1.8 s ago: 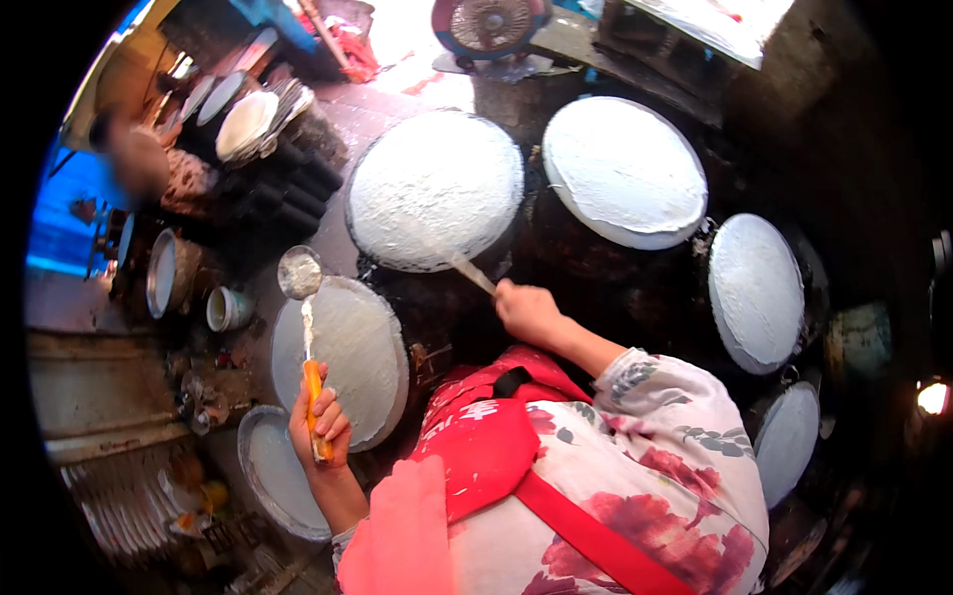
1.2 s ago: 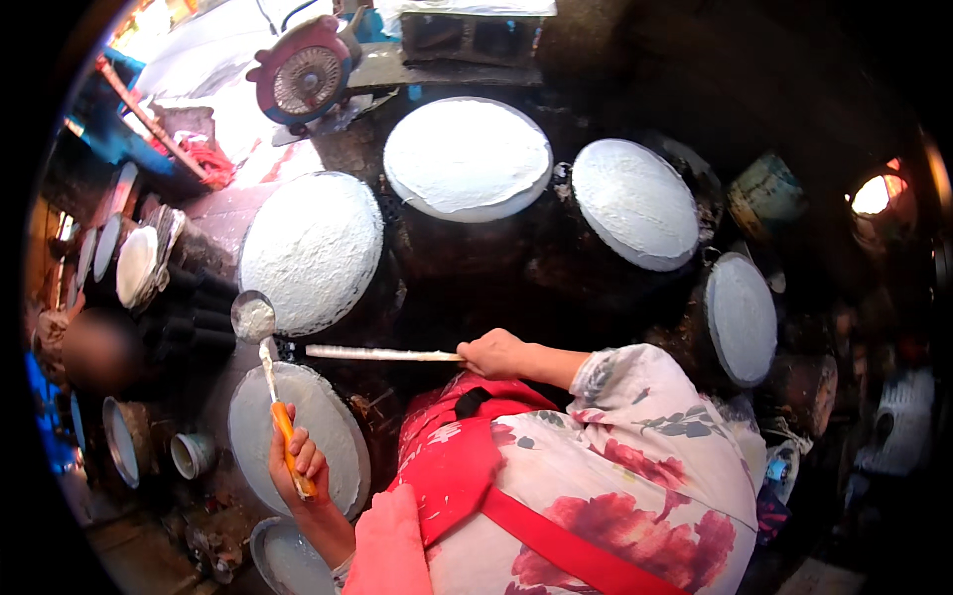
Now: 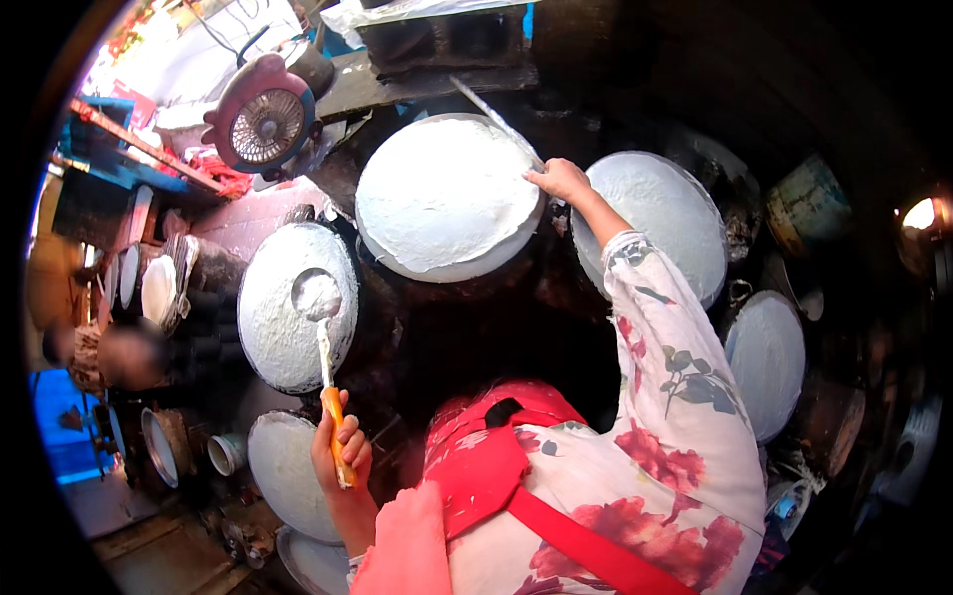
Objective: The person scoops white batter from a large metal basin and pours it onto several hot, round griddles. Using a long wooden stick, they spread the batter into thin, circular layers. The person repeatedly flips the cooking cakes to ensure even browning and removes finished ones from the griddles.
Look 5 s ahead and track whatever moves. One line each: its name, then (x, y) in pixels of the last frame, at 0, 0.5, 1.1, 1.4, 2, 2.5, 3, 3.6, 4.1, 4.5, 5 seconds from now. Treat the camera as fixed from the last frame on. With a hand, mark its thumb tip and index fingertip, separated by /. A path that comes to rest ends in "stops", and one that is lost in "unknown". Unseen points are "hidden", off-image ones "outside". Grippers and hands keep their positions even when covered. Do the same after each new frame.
metal ladle with orange handle: (325, 360) (316, 387) (302, 419) (329, 410) (375, 452) (403, 443) (383, 450) outside (377, 570) (359, 594) outside
long flat wooden stick: (499, 122) (475, 77) (462, 46) (802, 294) (758, 523) (740, 498) (602, 394) (463, 470) (397, 517) (354, 565) outside
thin round white pancake: (448, 193) (437, 195) (388, 182) (597, 324) (720, 566) (691, 544) (723, 528) stops
left hand: (322, 412)/(340, 391) (321, 438)/(336, 416) (311, 461)/(323, 442) (322, 449)/(342, 438) (343, 472)/(372, 472) (357, 461)/(388, 465) (362, 499)/(388, 485) outside (388, 577)/(394, 578) outside outside
right hand: (527, 176)/(548, 176) (501, 148)/(506, 144) (448, 148)/(448, 145) (710, 376)/(710, 351) (711, 591)/(721, 586) (678, 549)/(686, 551) (600, 471)/(606, 474) (515, 457)/(527, 443) (440, 514)/(453, 504) (380, 558)/(403, 563) outside

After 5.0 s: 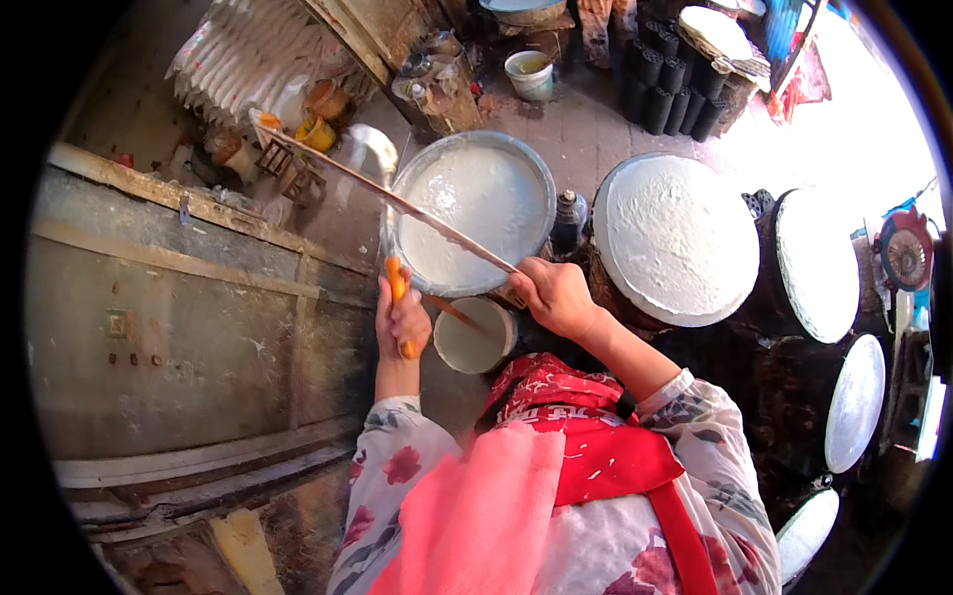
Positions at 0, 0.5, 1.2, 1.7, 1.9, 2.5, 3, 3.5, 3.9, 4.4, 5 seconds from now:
metal ladle with orange handle: (387, 235) (504, 211) (894, 395) (856, 434) (860, 414) (866, 369) (863, 356) (856, 344) (851, 340) stops
long flat wooden stick: (395, 201) (665, 250) (830, 464) (824, 465) (841, 446) (850, 442) (863, 407) (865, 430) (867, 419) (859, 392) (846, 407)
left hand: (382, 278)/(405, 269) (484, 239)/(506, 250) (883, 378)/(878, 407) (837, 442)/(841, 432) (838, 418)/(851, 403) (844, 376)/(859, 358) (841, 367)/(853, 349) (834, 360)/(841, 342) (830, 360)/(830, 341) stops
right hand: (516, 276)/(528, 282) (666, 329)/(651, 350) (801, 472)/(793, 475) (796, 470)/(788, 472) (809, 456)/(804, 459) (817, 457)/(813, 459) (831, 445)/(827, 445) (836, 454)/(832, 453) (840, 450)/(837, 450) (837, 447)/(834, 447) (827, 466)/(825, 467)

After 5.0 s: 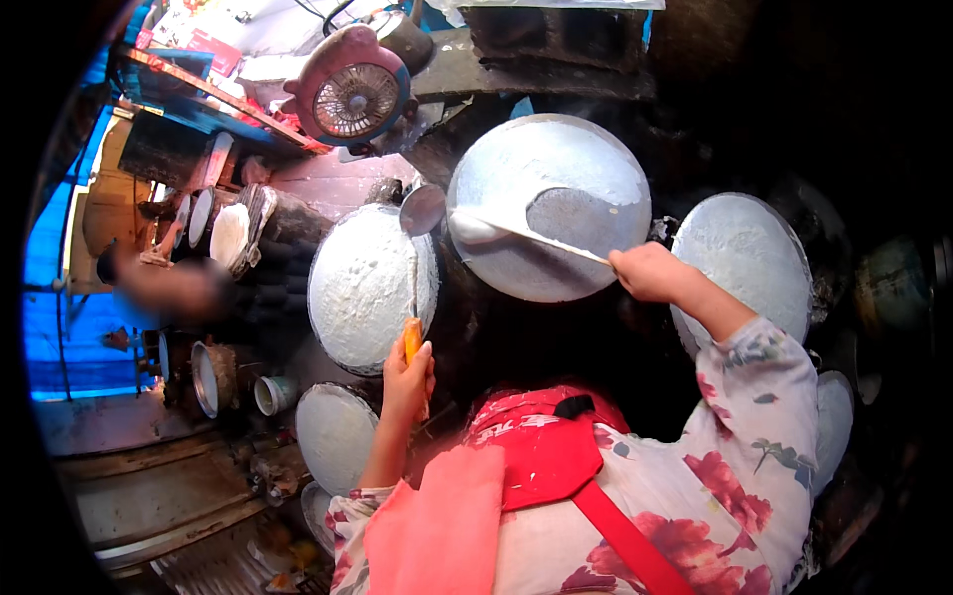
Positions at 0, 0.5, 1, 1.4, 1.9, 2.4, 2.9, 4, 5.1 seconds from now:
metal ladle with orange handle: (414, 290) (453, 321) (402, 313) (415, 310) (442, 297) (437, 297) (439, 294) (460, 269) (402, 288)
long flat wooden stick: (539, 238) (619, 303) (571, 287) (576, 288) (607, 276) (622, 191) (633, 226) (634, 252) (619, 202)
left hand: (429, 346)/(423, 330) (455, 395)/(439, 361) (416, 375)/(409, 350) (422, 369)/(424, 354) (440, 352)/(443, 346) (436, 354)/(443, 341) (433, 347)/(442, 334) (456, 316)/(458, 311) (388, 336)/(420, 316)
right hand: (623, 270)/(626, 267) (637, 365)/(639, 367) (570, 359)/(569, 366) (587, 352)/(586, 358) (624, 341)/(626, 347) (641, 261)/(642, 268) (630, 294)/(636, 301) (623, 309)/(630, 312) (616, 266)/(620, 270)

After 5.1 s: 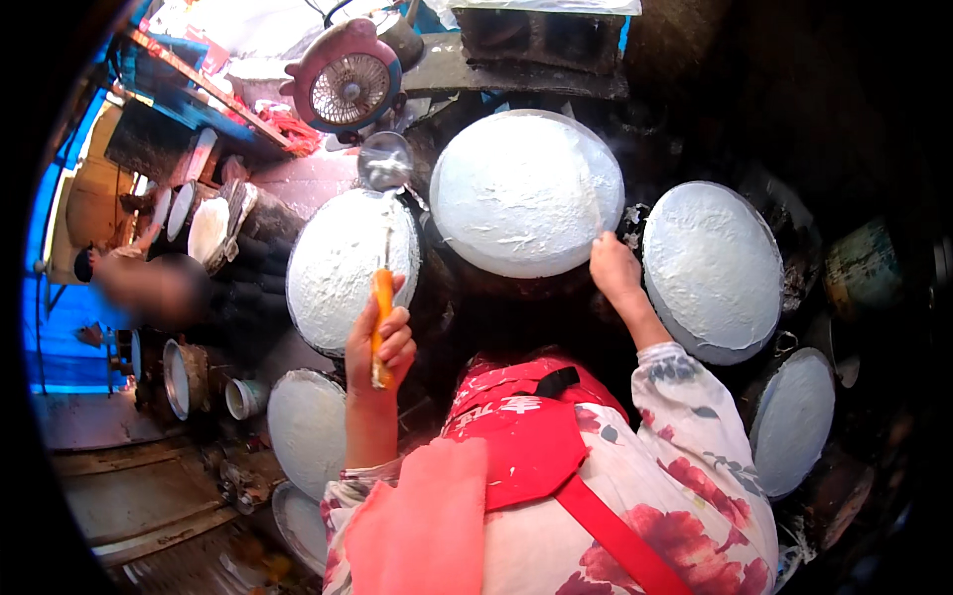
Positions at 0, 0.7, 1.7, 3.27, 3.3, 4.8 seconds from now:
metal ladle with orange handle: (386, 250) (275, 362) (300, 567) outside outside (366, 521)
long flat wooden stick: (591, 186) (561, 208) (357, 456) (239, 412) (239, 418) (371, 453)
thin round white pancake: (308, 430) (308, 430) (308, 430) (309, 448) (308, 450) (324, 427)
left hand: (369, 297)/(401, 278) (271, 408)/(290, 384) (312, 579)/(311, 567) outside outside (393, 538)/(393, 526)
right hand: (589, 246)/(592, 250) (567, 284)/(580, 287) (421, 459)/(427, 445) (281, 411)/(286, 404) (286, 417)/(290, 409) (426, 452)/(440, 437)

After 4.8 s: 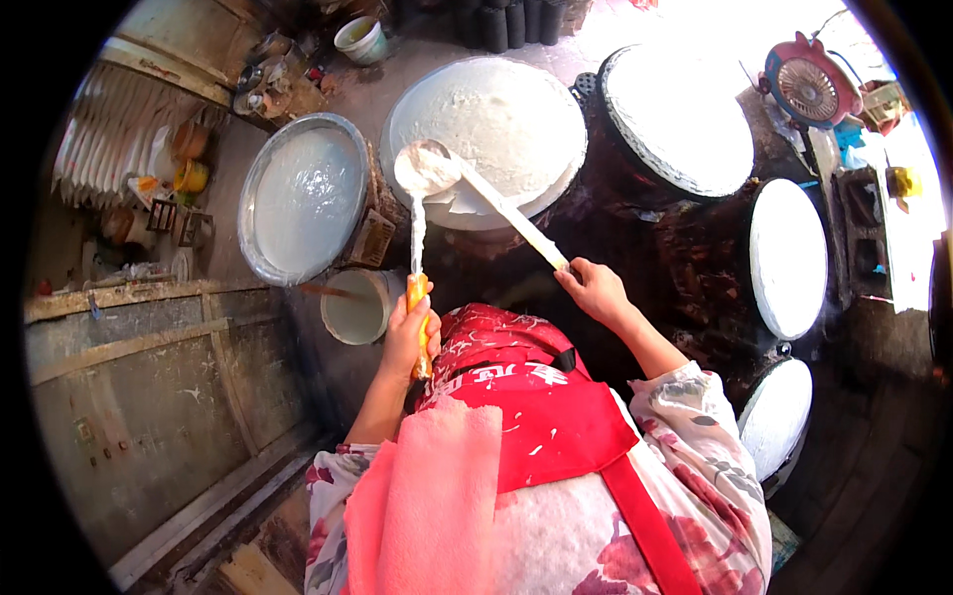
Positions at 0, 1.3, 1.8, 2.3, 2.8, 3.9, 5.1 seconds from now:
metal ladle with orange handle: (417, 250) (272, 275) (272, 262) (263, 251) (286, 225) (296, 218) (240, 189)
long flat wooden stick: (503, 208) (489, 241) (571, 262) (503, 219) (517, 224) (531, 223) (538, 205)
left hand: (425, 298)/(432, 285) (270, 318)/(291, 296) (266, 292)/(284, 277) (283, 284)/(292, 276) (282, 250)/(299, 245) (289, 244)/(297, 239) (240, 217)/(255, 208)
right hand: (560, 274)/(575, 277) (544, 305)/(562, 301) (589, 350)/(603, 354) (537, 301)/(549, 310) (538, 323)/(550, 330) (550, 317)/(555, 313) (546, 305)/(545, 305)

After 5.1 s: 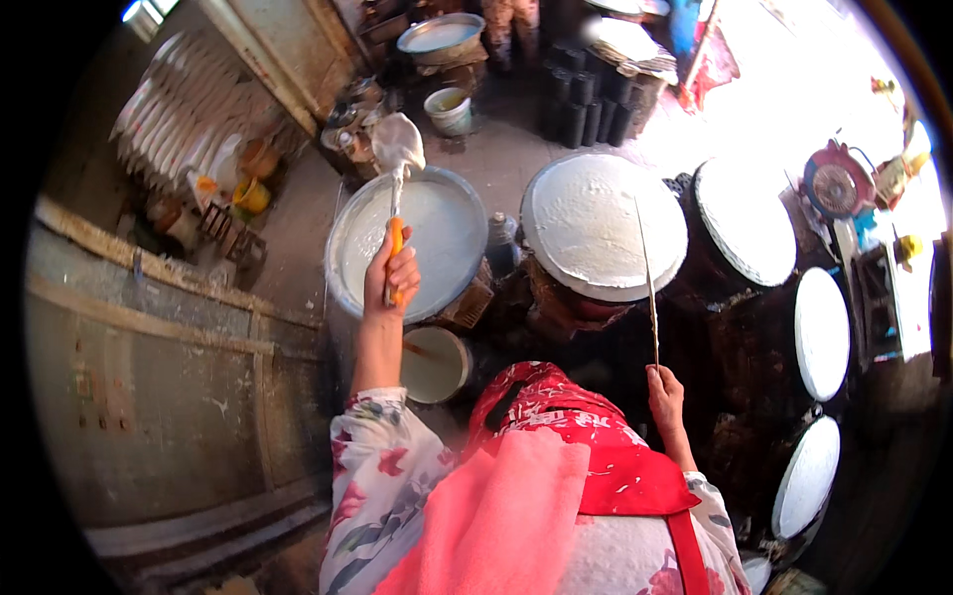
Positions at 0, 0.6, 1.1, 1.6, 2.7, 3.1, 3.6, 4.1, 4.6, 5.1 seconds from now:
metal ladle with orange handle: (396, 205) (588, 190) (816, 341) (858, 418) (833, 509) (833, 506) (834, 505) (829, 530) (801, 570) outside
long flat wooden stick: (649, 286) (702, 340) (765, 420) (793, 517) outside outside outside hidden outside outside
thin round white pancake: (756, 573) (756, 573) (756, 573) (756, 573) (756, 573) outside outside outside outside outside
left hand: (386, 233)/(408, 230) (561, 205)/(579, 221) (790, 316)/(802, 353) (850, 396)/(847, 426) (846, 481)/(835, 500) (848, 480)/(835, 499) (846, 481)/(833, 501) (842, 504)/(831, 520) (821, 545)/(807, 558) (794, 591)/outside
right hand: (651, 370)/(646, 371) (670, 412)/(664, 411) (720, 463)/(711, 463) (750, 527)/(740, 533) outside outside outside outside outside outside

